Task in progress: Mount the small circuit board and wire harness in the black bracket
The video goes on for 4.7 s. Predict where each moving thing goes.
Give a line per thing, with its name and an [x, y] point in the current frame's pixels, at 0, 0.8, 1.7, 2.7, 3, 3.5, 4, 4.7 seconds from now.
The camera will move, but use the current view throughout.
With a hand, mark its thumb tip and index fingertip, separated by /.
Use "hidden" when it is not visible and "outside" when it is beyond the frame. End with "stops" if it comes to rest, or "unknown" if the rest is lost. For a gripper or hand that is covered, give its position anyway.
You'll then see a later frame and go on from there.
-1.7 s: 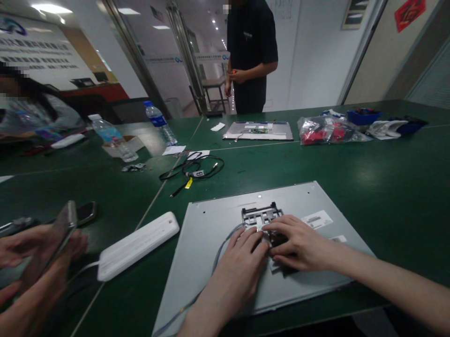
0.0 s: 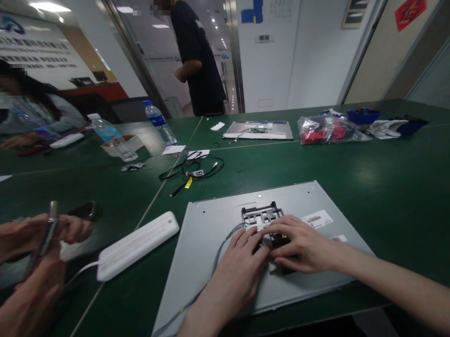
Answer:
gray tape strip: [270, 256] [269, 244] [269, 252] [268, 246] [269, 249] [269, 255] stops
right hand: [278, 263]/[273, 264] [277, 259]/[270, 258] [276, 260]/[270, 258] [275, 260]/[271, 258] [276, 260]/[271, 259] [276, 268]/[272, 266] [277, 263]/[272, 263] [277, 256]/[270, 255]

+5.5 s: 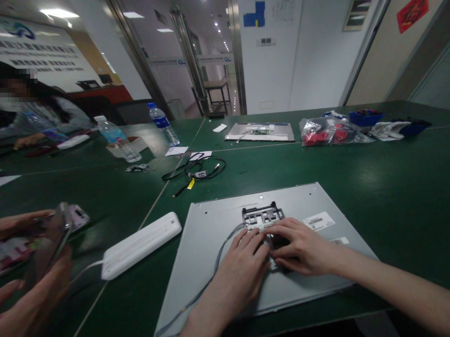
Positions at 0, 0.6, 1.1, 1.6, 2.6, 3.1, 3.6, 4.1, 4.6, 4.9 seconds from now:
gray tape strip: [271, 253] [269, 249] [268, 244] [269, 248] [268, 245] [270, 253] stops
left hand: [265, 263]/[273, 252] [266, 262]/[273, 250] [266, 262]/[273, 249] [266, 260]/[274, 250] [266, 260]/[274, 246] [267, 260]/[274, 244] [267, 260]/[273, 246] [266, 260]/[272, 247] [265, 259]/[272, 243] [267, 258]/[273, 243]
right hand: [279, 263]/[272, 262] [278, 255]/[272, 254] [278, 259]/[270, 254] [277, 260]/[266, 255] [279, 264]/[271, 263] [278, 260]/[270, 257] [278, 266]/[271, 265] [278, 261]/[270, 258] stops

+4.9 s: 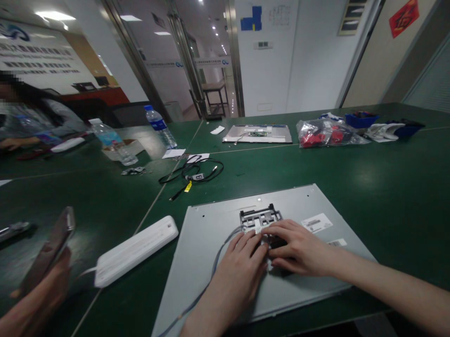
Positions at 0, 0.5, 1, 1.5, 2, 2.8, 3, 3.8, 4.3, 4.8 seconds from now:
right hand: [274, 265]/[269, 261] [276, 273]/[273, 270] [276, 269]/[269, 265] [276, 265]/[267, 259] [276, 264]/[268, 260] [276, 269]/[270, 266] [277, 274]/[269, 271] [275, 263]/[269, 259] [275, 266]/[271, 265] [279, 276]/[274, 274]

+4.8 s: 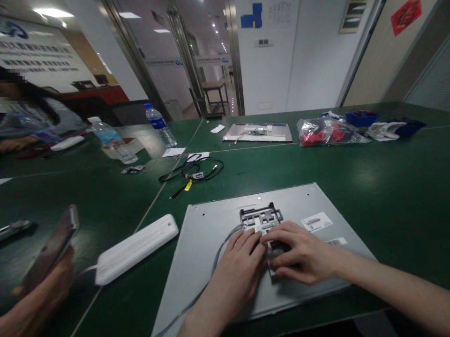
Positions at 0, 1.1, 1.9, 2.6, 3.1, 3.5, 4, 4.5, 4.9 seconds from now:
left hand: [262, 262]/[270, 248] [264, 261]/[273, 253] [266, 263]/[274, 257] [266, 260]/[274, 255] [267, 262]/[273, 259] [267, 263]/[273, 262] [266, 263]/[270, 261] stops
right hand: [279, 275]/[273, 272] [276, 262]/[269, 258] [278, 275]/[271, 272] [276, 261]/[269, 258] [275, 263]/[269, 256] [275, 264]/[265, 248] [276, 261]/[261, 239] stops

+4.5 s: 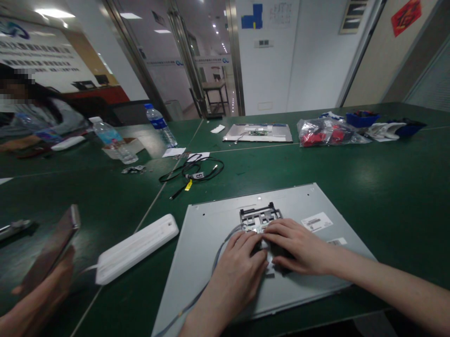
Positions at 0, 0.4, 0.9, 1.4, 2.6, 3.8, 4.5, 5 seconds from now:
left hand: [266, 260]/[269, 258] [264, 261]/[269, 259] [267, 261]/[272, 257] [267, 262]/[275, 252] [266, 264]/[272, 245] [268, 263]/[271, 256] stops
right hand: [277, 262]/[260, 239] [277, 261]/[261, 237] [278, 261]/[260, 236] [277, 260]/[263, 239] [277, 261]/[264, 239] [277, 260]/[261, 239] [278, 258]/[264, 241] [277, 257]/[263, 253]

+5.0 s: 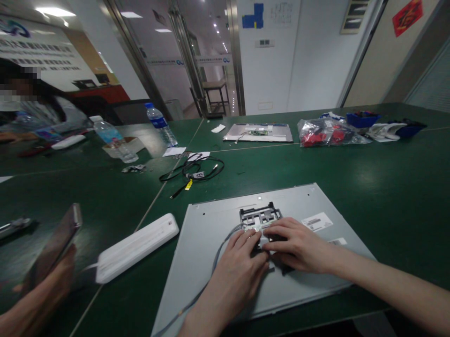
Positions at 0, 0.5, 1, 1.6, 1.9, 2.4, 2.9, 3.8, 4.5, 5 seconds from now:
gray tape strip: [266, 247] [266, 247] [266, 247] [268, 246] [282, 303] [266, 324] [271, 260] [268, 251] [269, 249] [271, 253]
left hand: [268, 263]/[271, 258] [267, 263]/[272, 258] [268, 266]/[273, 260] [264, 267]/[271, 262] [226, 293]/[228, 265] [209, 305]/[207, 276] [255, 305]/[262, 275] [284, 306]/[289, 274] [266, 261]/[270, 239] [263, 257]/[269, 236]
right hand: [277, 257]/[263, 252] [278, 257]/[263, 250] [278, 260]/[263, 251] [287, 230]/[274, 220] [311, 284]/[293, 270] [278, 309]/[268, 311] [274, 241]/[272, 245] [269, 247]/[264, 242] [279, 259]/[268, 247] [285, 276]/[276, 260]

